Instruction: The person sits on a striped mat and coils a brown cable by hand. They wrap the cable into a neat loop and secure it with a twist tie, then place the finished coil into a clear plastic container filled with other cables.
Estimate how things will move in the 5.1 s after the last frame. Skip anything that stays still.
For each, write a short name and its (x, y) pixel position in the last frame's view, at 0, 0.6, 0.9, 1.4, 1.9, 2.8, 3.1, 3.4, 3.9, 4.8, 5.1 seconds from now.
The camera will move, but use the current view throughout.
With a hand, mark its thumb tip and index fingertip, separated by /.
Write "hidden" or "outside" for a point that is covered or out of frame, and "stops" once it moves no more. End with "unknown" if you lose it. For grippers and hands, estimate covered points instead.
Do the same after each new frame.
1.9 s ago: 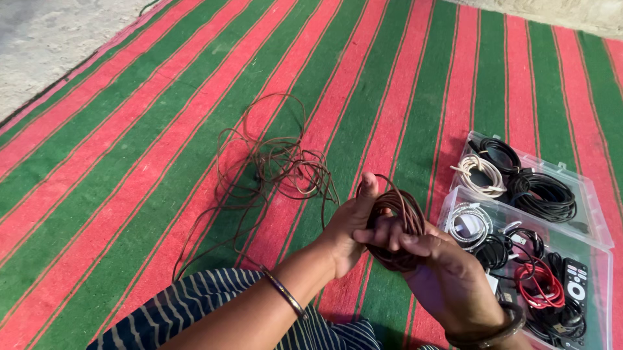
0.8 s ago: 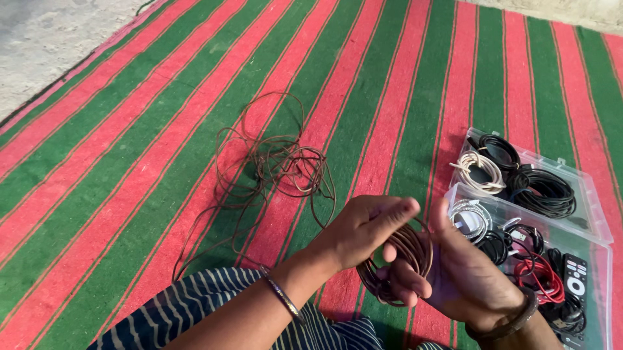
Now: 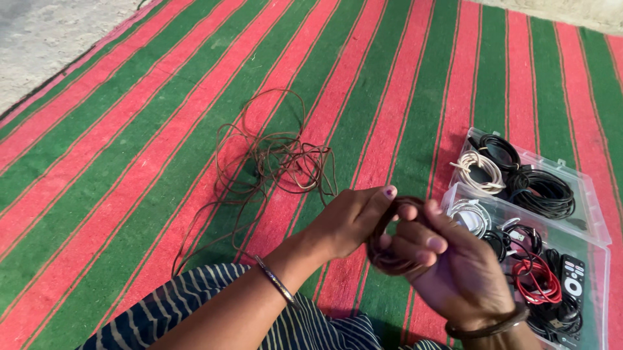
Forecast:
brown cable: (387, 243) (453, 217) (462, 223) (442, 233) (427, 235) (406, 228) (406, 226) (414, 228) (422, 216) (450, 202) (396, 235)
left hand: (388, 192)/(387, 218) (392, 231)/(382, 226) (397, 244)/(397, 236) (408, 228)/(411, 228) (413, 231)/(412, 218) (355, 195)/(350, 190) (344, 208)/(333, 199) (336, 229)/(330, 199) (349, 237)/(341, 232) (358, 236)/(368, 212) (369, 206)/(354, 221)
right hand: (434, 201)/(415, 216) (512, 191)/(516, 195) (527, 185)/(529, 191) (476, 191)/(455, 200) (435, 201)/(421, 212) (406, 233)/(407, 254) (409, 232)/(403, 252) (429, 219)/(419, 244) (429, 219)/(421, 240) (452, 203)/(440, 220) (394, 263)/(390, 269)

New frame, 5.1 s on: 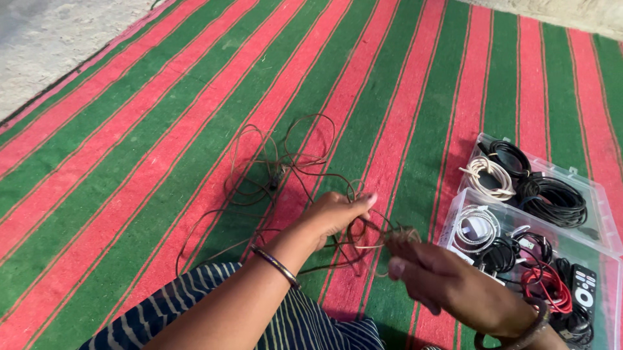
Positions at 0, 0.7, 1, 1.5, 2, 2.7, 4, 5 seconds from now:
brown cable: (401, 237) (428, 222) (426, 233) (401, 252) (393, 245) (372, 227) (402, 221) (399, 257)
left hand: (374, 208)/(359, 223) (370, 206)/(365, 203) (402, 239)/(409, 224) (385, 252)/(408, 251) (372, 253)/(388, 246) (352, 214)/(356, 206) (397, 215)/(403, 193) (408, 230)/(404, 234)
right hand: (400, 264)/(395, 270) (406, 248)/(417, 241) (397, 264)/(407, 254) (397, 263)/(408, 286) (399, 251)/(391, 267) (382, 244)/(376, 228) (415, 220)/(405, 216) (437, 226)/(412, 239)

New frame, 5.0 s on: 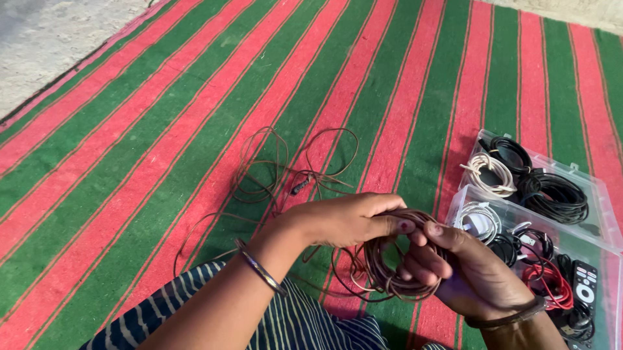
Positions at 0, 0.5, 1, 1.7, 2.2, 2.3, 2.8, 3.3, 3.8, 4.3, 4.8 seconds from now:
brown cable: (397, 255) (396, 256) (402, 243) (458, 209) (484, 219) (480, 222) (464, 194) (426, 208) (416, 229) (417, 236) (417, 248)
left hand: (407, 228)/(403, 231) (408, 229)/(411, 231) (408, 200)/(409, 203) (405, 223)/(385, 231) (414, 250)/(411, 250) (413, 253)/(420, 254) (432, 252)/(422, 240) (409, 247)/(396, 228) (410, 222)/(402, 208) (417, 215)/(410, 196) (432, 218)/(431, 221)
right hand: (435, 223)/(410, 236) (430, 222)/(406, 237) (450, 205)/(430, 225) (520, 191)/(505, 193) (541, 205)/(537, 213) (532, 201)/(525, 209) (448, 196)/(442, 198) (417, 220)/(412, 227) (426, 214)/(410, 248) (432, 225)/(410, 231) (462, 203)/(429, 237)

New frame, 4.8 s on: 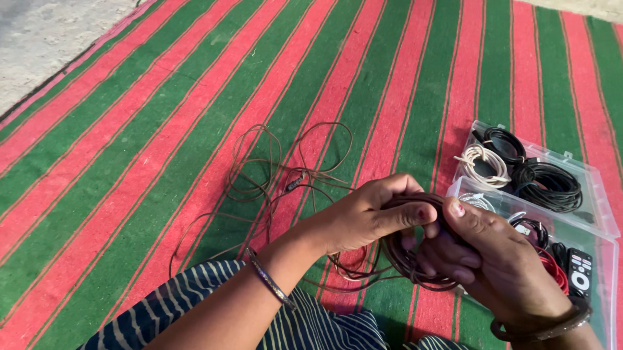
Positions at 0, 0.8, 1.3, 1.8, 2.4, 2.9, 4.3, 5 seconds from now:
brown cable: (414, 243) (415, 249) (426, 242) (429, 225) (394, 177) (372, 160) (389, 241) (396, 260)
left hand: (428, 212)/(427, 215) (428, 191)/(411, 221) (449, 238)/(420, 257) (422, 175)/(414, 220) (368, 119)/(370, 163) (346, 102)/(348, 148) (426, 203)/(382, 230) (441, 218)/(426, 216)
right hand: (458, 196)/(425, 231) (450, 192)/(432, 217) (471, 195)/(444, 217) (462, 189)/(424, 213) (369, 259)/(352, 253) (390, 236)/(396, 223) (413, 231)/(398, 209) (456, 234)/(411, 248)

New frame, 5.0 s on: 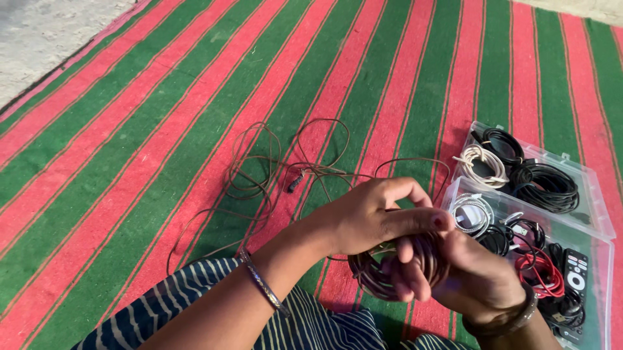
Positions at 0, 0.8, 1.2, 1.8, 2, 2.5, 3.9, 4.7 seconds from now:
brown cable: (399, 262) (382, 245) (416, 217) (463, 216) (450, 215) (426, 211) (424, 239) (424, 227)
left hand: (446, 221)/(430, 218) (411, 170)/(407, 217) (407, 177)/(403, 216) (416, 255)/(415, 256) (402, 261)/(397, 261) (413, 236)/(403, 220) (374, 237)/(371, 233) (321, 198)/(321, 165)
right hand: (461, 238)/(415, 250) (434, 204)/(416, 231) (476, 181)/(456, 204) (528, 187)/(518, 201) (501, 188)/(481, 196) (419, 208)/(407, 218) (443, 207)/(438, 238) (450, 202)/(437, 226)

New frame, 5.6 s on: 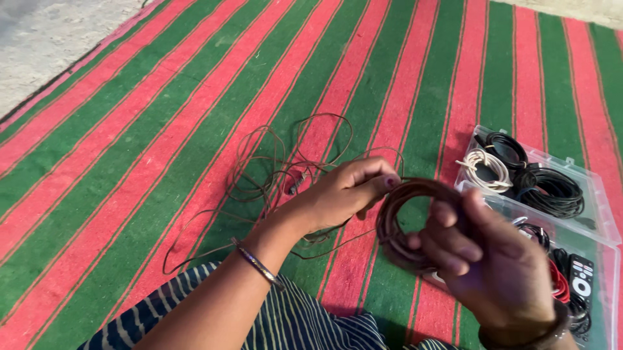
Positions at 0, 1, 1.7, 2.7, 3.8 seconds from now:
brown cable: (409, 222) (449, 218) (418, 222) (395, 235) (416, 246)
left hand: (391, 181)/(393, 194) (399, 257)/(393, 258) (404, 249)/(394, 243) (398, 225)/(390, 212) (421, 241)/(432, 236)
right hand: (480, 189)/(447, 219) (497, 186)/(480, 197) (415, 208)/(396, 223) (403, 225)/(384, 243) (473, 203)/(424, 244)

